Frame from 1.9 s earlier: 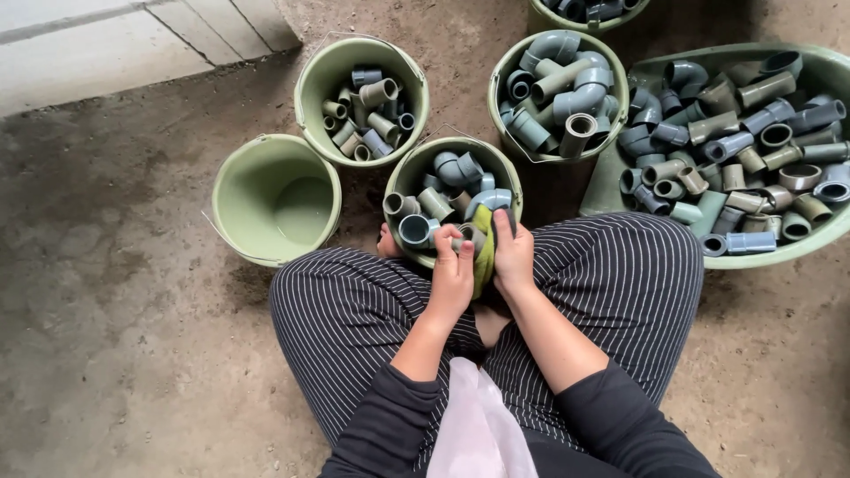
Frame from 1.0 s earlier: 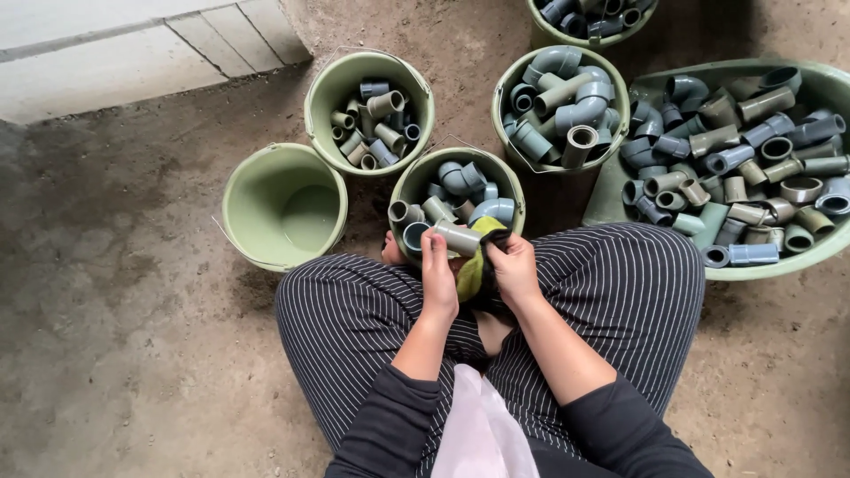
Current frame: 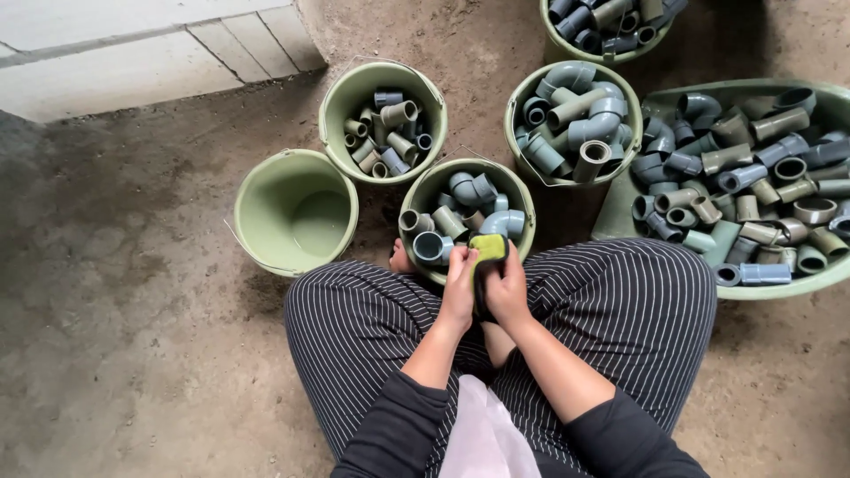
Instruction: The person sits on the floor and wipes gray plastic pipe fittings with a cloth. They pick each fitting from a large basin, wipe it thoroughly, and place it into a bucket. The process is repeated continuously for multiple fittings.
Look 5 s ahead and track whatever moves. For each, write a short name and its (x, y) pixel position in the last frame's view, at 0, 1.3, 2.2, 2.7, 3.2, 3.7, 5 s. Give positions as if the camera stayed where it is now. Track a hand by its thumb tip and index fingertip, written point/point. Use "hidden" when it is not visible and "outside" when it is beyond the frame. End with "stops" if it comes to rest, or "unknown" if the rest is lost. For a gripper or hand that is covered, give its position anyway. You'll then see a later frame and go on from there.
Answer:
right hand: (491, 259)/(489, 237) (491, 260)/(482, 255) (490, 257)/(482, 252) (494, 257)/(487, 252) (503, 252)/(493, 253) (496, 250)/(486, 253) (500, 239)/(496, 244)

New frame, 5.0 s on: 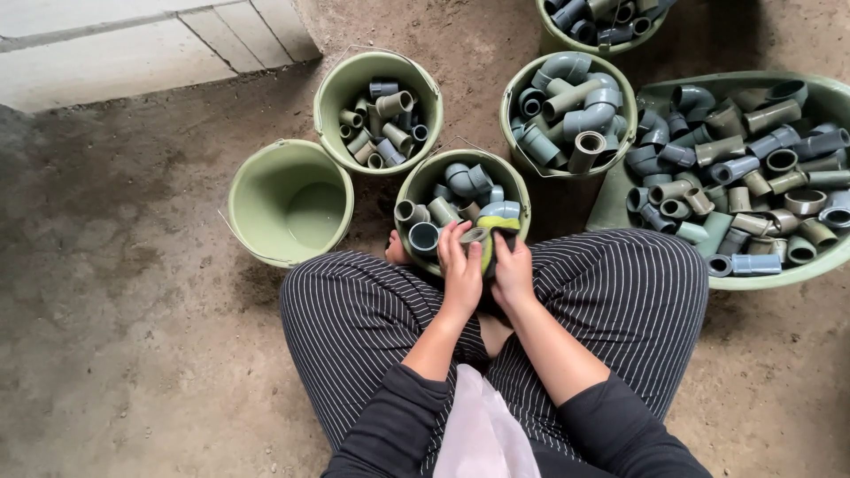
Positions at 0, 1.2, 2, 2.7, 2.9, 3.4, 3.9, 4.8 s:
gray straight pipe fitting: (473, 239) (472, 239) (477, 232) (480, 233) (488, 237) (466, 235) (467, 239) (415, 186)
left hand: (475, 244)/(468, 225) (469, 237)/(459, 229) (477, 240)/(463, 218) (471, 240)/(462, 217) (481, 238)/(475, 229) (477, 232)/(467, 217) (459, 233)/(462, 233) (439, 185)/(405, 178)
right hand: (495, 225)/(491, 230) (493, 227)/(493, 243) (494, 226)/(481, 240) (507, 223)/(487, 237) (511, 225)/(500, 232) (489, 233)/(489, 247) (491, 231)/(488, 245) (519, 218)/(502, 219)

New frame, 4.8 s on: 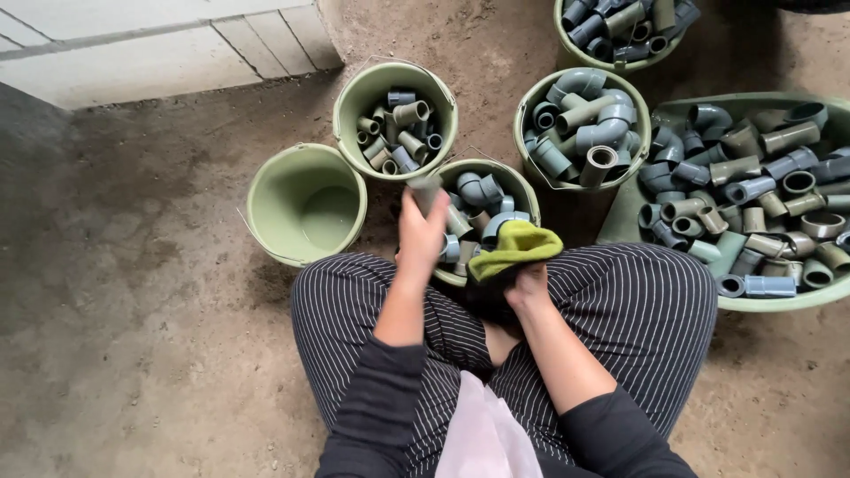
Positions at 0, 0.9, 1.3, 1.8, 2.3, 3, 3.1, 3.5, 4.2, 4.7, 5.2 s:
green and black cloth: (513, 254) (512, 250) (485, 256) (475, 261) (478, 243) (511, 247) (511, 243) (511, 261) (480, 268) (490, 296) (505, 252)
gray straight pipe fitting: (425, 193) (377, 137) stops
gray straight pipe fitting: hidden (436, 205) (469, 248) hidden hidden (510, 249) (509, 251) (500, 254) (465, 259) (489, 261) (463, 254)
left hand: (447, 192)/(415, 183) (432, 204)/(425, 208) (465, 245)/(464, 259) (466, 238)/(460, 257) (481, 239)/(446, 223) (509, 263)/(494, 247) (517, 273)/(495, 244) (479, 250)/(486, 251) (444, 234)/(458, 242) (461, 254)/(463, 234) (437, 234)/(450, 230)
right hand: (526, 228)/(509, 229) (504, 233)/(507, 216) (476, 252)/(476, 246) (462, 269)/(461, 257) (467, 263)/(475, 233) (543, 223)/(521, 243) (544, 225)/(516, 235) (544, 221)/(514, 226) (481, 277)/(465, 237) (481, 264)/(476, 252) (539, 243)/(499, 231)

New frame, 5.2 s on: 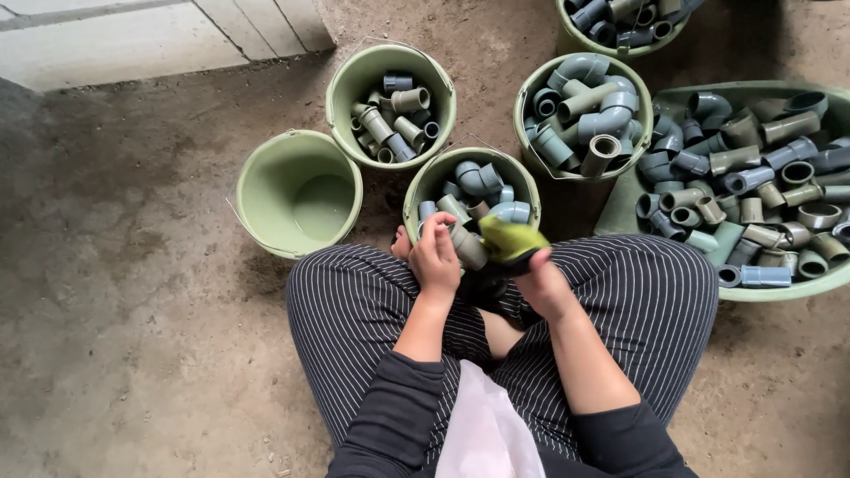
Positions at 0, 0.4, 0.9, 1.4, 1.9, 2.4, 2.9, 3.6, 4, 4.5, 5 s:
green and black cloth: (511, 246) (494, 253) (473, 255) (485, 267) (513, 251) (502, 267) (504, 261) (526, 245) (508, 241) (492, 263) (499, 257)
gray straight pipe fitting: (466, 247) (477, 253) (485, 254) (493, 256) (500, 257) hidden hidden (490, 250) (485, 245) (483, 266) (492, 244)
left hand: (440, 227)/(453, 223) (473, 240)/(476, 238) (436, 227)/(457, 227) (487, 237)/(481, 250) (506, 260)/(502, 250) (493, 259)/(504, 247) (488, 237)/(501, 235) (466, 223)/(496, 230) (465, 227)/(477, 230) (477, 235)/(479, 239) (500, 253)/(480, 230)
right hand: (547, 237)/(505, 224) (494, 282)/(472, 248) (469, 283)/(457, 256) (494, 257)/(485, 232) (542, 226)/(519, 249) (518, 245)/(521, 260) (513, 249)/(518, 253) (535, 238)/(538, 238) (497, 244)/(498, 229) (484, 250)/(476, 251) (496, 235)/(477, 235)

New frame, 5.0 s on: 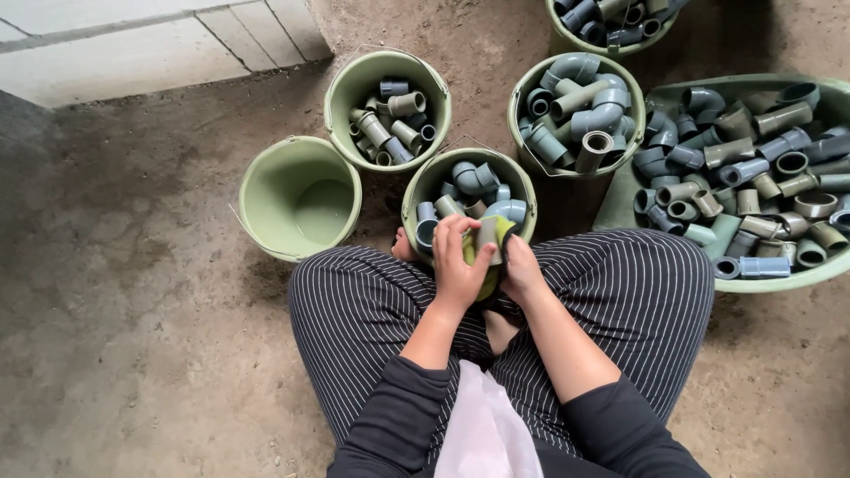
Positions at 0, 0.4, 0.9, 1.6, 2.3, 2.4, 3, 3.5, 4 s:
green and black cloth: (497, 252) (511, 228) (513, 232) (481, 249) (499, 244) (485, 255) (488, 259) (502, 247) (490, 265)
gray straight pipe fitting: (487, 239) (491, 235) (496, 236) (466, 248) (483, 261) (477, 267) (479, 272) (496, 268) (483, 254)
left hand: (496, 247)/(476, 226) (519, 261)/(484, 210) (512, 258)/(475, 228) (446, 224)/(460, 230) (451, 236)/(470, 240) (451, 236)/(471, 239) (471, 230)/(458, 245) (484, 233)/(475, 250) (471, 230)/(464, 235)
right hand: (492, 231)/(474, 232) (500, 223)/(493, 218) (518, 221)/(518, 225) (478, 239)/(474, 232) (502, 224)/(488, 218) (479, 251)/(467, 234) (479, 240)/(480, 253) (509, 223)/(499, 253) (491, 237)/(471, 245)

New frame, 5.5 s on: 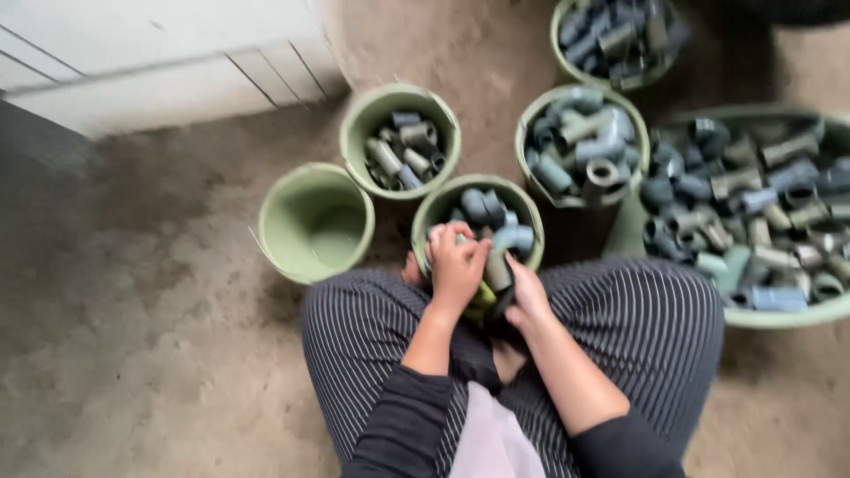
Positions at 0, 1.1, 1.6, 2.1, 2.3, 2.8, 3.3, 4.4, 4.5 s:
green and black cloth: (489, 295) (513, 262) (511, 280) (501, 277) (535, 260) (505, 270) (518, 278) (481, 277) (484, 269)
gray straight pipe fitting: (495, 266) (397, 145) stops
blue-gray elbow pipe fitting: hidden (465, 233) (500, 256) (482, 250) (489, 254) (506, 300) (494, 270) (472, 293) (474, 298)
left hand: (489, 241)/(477, 260) (469, 242)/(451, 220) (496, 284)/(489, 243) (488, 268)/(462, 234) (500, 274)/(465, 231) (503, 325)/(518, 285) (496, 278)/(486, 262) (449, 266)/(466, 267) (457, 265)/(458, 262)
right hand: (500, 247)/(487, 257) (505, 261)/(511, 233) (511, 261)/(519, 238) (512, 250)/(513, 239) (532, 245)/(529, 241) (506, 264)/(507, 260) (513, 271)/(525, 256) (468, 291)/(481, 249) (472, 272)/(485, 252)

